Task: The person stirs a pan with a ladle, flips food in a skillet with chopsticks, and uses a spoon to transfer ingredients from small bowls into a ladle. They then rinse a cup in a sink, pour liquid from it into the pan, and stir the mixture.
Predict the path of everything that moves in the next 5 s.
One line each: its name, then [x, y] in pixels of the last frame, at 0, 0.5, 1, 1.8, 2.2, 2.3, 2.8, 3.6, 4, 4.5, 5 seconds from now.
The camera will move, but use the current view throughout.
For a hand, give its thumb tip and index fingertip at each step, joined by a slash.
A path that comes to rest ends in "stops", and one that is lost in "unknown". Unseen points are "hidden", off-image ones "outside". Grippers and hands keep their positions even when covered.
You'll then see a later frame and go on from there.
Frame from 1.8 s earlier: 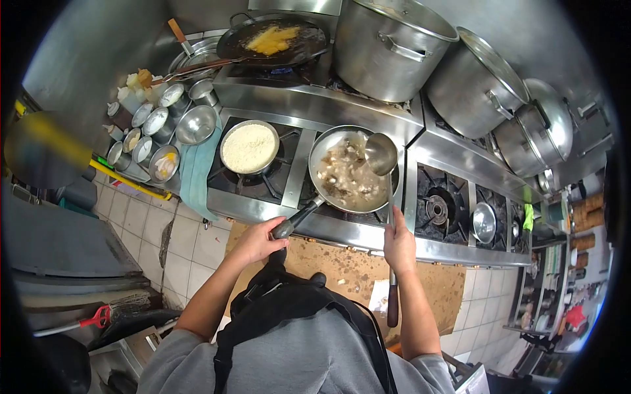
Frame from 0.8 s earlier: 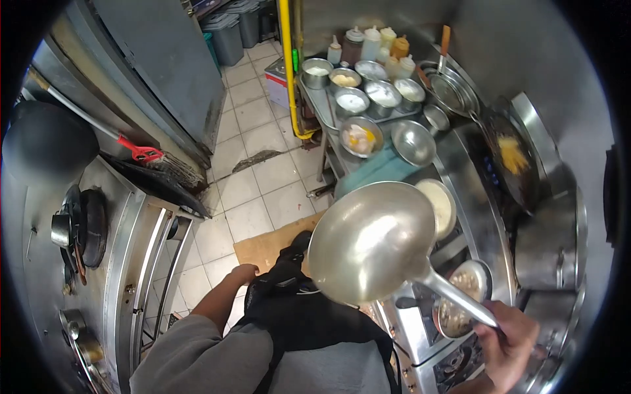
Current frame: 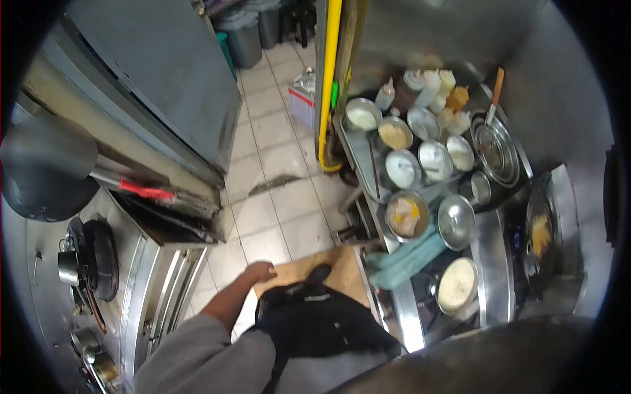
long steel ladle with wooden handle: [493, 362] [353, 234] [241, 160] [306, 82] [410, 271] [407, 305] outside outside outside outside outside
small steel cup of white slurry: [477, 188] [477, 188] [477, 188] [477, 188] [477, 188] [477, 188] [479, 188] [473, 171] [468, 190] outside outside
left hand: [275, 274]/[270, 266] [325, 253]/[323, 224] [258, 159]/[249, 168] [339, 100]/[328, 106] [390, 268]/[394, 255] [412, 303]/[423, 289] [478, 186]/[463, 189] [477, 163]/[469, 167] [466, 198]/[452, 201] outside outside
right hand: [520, 389]/[537, 366] [365, 249]/[364, 240] [426, 216]/[426, 210] [450, 136]/[455, 124] [430, 291]/[436, 277] [410, 335]/[414, 332] outside outside outside outside outside

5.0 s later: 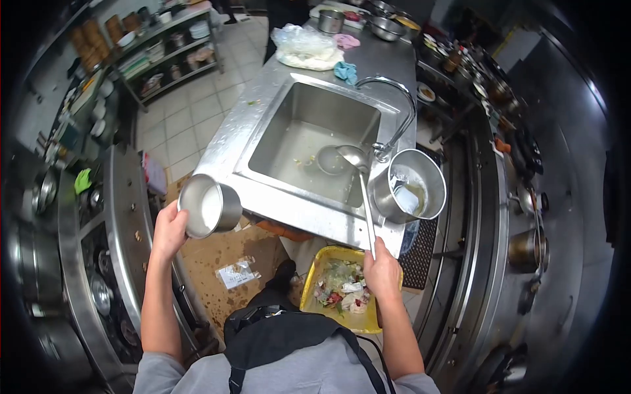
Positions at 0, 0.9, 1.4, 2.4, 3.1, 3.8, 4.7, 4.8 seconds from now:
long steel ladle with wooden handle: [367, 207] [409, 143] [414, 140] [420, 131] [362, 160] [181, 378] outside outside
small steel cup of white slurry: [208, 206] [299, 132] [334, 112] [315, 117] [204, 215] outside outside outside
left hand: [185, 210]/[194, 206] [280, 123]/[283, 129] [317, 101]/[314, 110] [296, 106]/[295, 113] [172, 229]/[176, 228] outside outside outside
right hand: [368, 251]/[378, 238] [452, 155]/[437, 135] [458, 149]/[441, 129] [466, 142]/[462, 128] [430, 173]/[423, 154] [217, 390]/[215, 376] outside outside

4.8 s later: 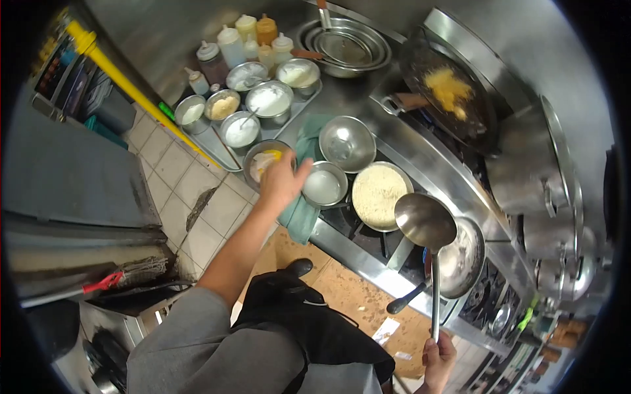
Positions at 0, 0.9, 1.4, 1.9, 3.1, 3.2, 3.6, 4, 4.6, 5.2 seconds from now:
long steel ladle with wooden handle: [435, 268] [457, 300] [463, 303] [463, 311] [462, 302] [461, 300] [460, 295] stops
left hand: [311, 160]/[293, 152] [370, 244]/[373, 236] [370, 290]/[365, 282] [387, 287]/[380, 285] [327, 182]/[329, 175] [322, 185]/[323, 180] [324, 187]/[326, 182] [328, 186]/[328, 183] [331, 182]/[329, 183] [327, 185]/[337, 180]
right hand: [431, 336]/[431, 330] [445, 332]/[454, 325] [458, 333]/[464, 327] [460, 334]/[462, 331] [456, 329]/[462, 322] [455, 328]/[461, 322] [448, 326]/[455, 322] [445, 327]/[450, 323] stops

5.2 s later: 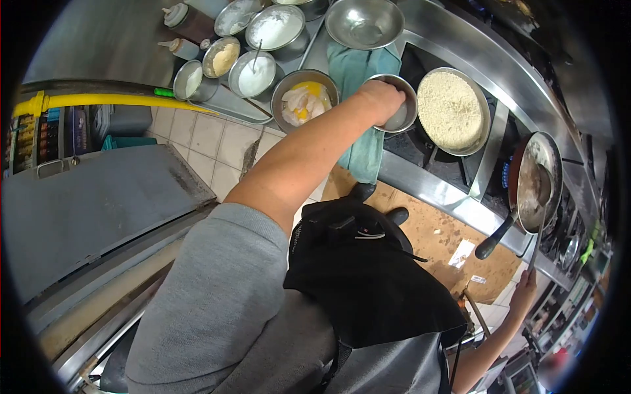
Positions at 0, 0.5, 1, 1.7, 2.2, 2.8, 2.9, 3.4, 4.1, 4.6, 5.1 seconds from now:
long steel ladle with wooden handle: [540, 229] [537, 234] [542, 242] [555, 239] [534, 235] stops
right hand: [526, 269]/[530, 264] [525, 270]/[530, 266] [524, 279]/[530, 274] [539, 259]/[547, 255] [538, 248]/[544, 247] [387, 230]/[390, 240] [387, 227]/[391, 241] [373, 233]/[379, 247] [388, 246]/[388, 250] [385, 245]/[388, 245] [343, 248]/[322, 244]

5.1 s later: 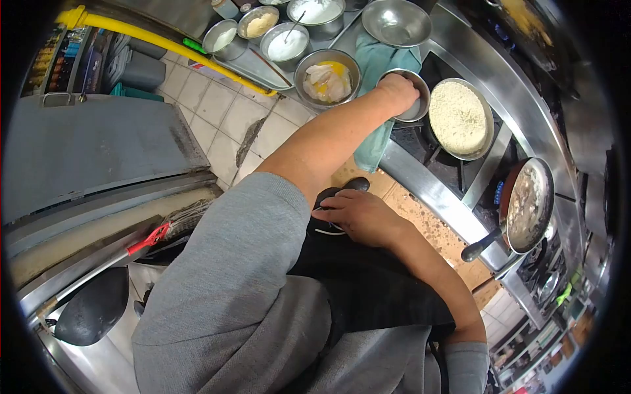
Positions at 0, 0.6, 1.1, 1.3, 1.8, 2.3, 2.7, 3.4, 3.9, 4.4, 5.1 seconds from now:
long steel ladle with wooden handle: [515, 261] [515, 261] [515, 261] [515, 261] [515, 261] [515, 261] [515, 261] [514, 248] [533, 270] [538, 293] [520, 315]
left hand: [404, 97]/[409, 93] [404, 95]/[409, 92] [402, 99]/[409, 93] [402, 100]/[410, 94] [406, 96]/[408, 93] [405, 93]/[406, 88] [402, 100]/[412, 89] [402, 94]/[405, 87] [398, 90]/[405, 81] [404, 93]/[406, 89] [396, 83]/[395, 79]
right hand: [337, 217]/[317, 209] [453, 255]/[454, 242] [325, 258]/[348, 241] [331, 253]/[342, 228] [356, 251]/[368, 215] [479, 306]/[480, 299] [486, 316]/[489, 313] [491, 262]/[496, 267] [512, 288]/[512, 286] [508, 301]/[508, 298] [495, 328]/[497, 322]

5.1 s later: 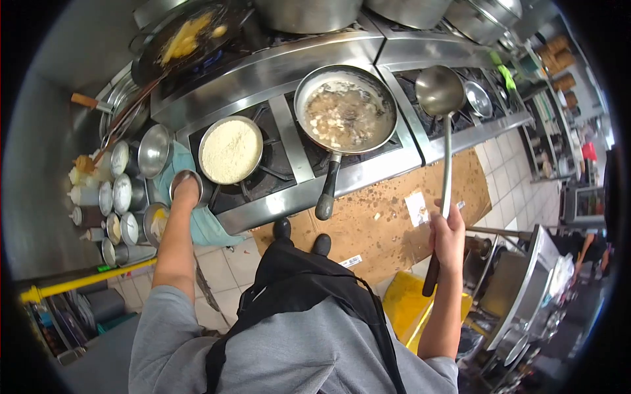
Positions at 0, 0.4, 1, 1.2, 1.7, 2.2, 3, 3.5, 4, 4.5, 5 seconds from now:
long steel ladle with wooden handle: [448, 167] [427, 276] [351, 257] [349, 256] [362, 262] [471, 220] [392, 139] [395, 137] [395, 137] [398, 134] [395, 144]
small steel cup of white slurry: [189, 188] [189, 188] [189, 188] [189, 188] [189, 188] [189, 189] [244, 105] [329, 66] [340, 59] [341, 56] [342, 48]
left hand: [191, 181]/[192, 177] [191, 188]/[194, 174] [196, 186]/[197, 184] [188, 185]/[188, 185] [182, 212]/[177, 214] [183, 197]/[192, 202] [218, 113]/[223, 121] [307, 62]/[300, 68] [315, 56]/[312, 58] [316, 52]/[310, 52] [319, 45]/[310, 47]
right hand: [437, 211]/[436, 203] [409, 303]/[410, 295] [344, 288]/[351, 285] [346, 289]/[351, 285] [356, 290]/[362, 286] [451, 267]/[450, 254] [405, 178]/[399, 169] [416, 167]/[411, 158] [419, 166]/[412, 160] [419, 164]/[412, 157] [420, 167]/[413, 164]

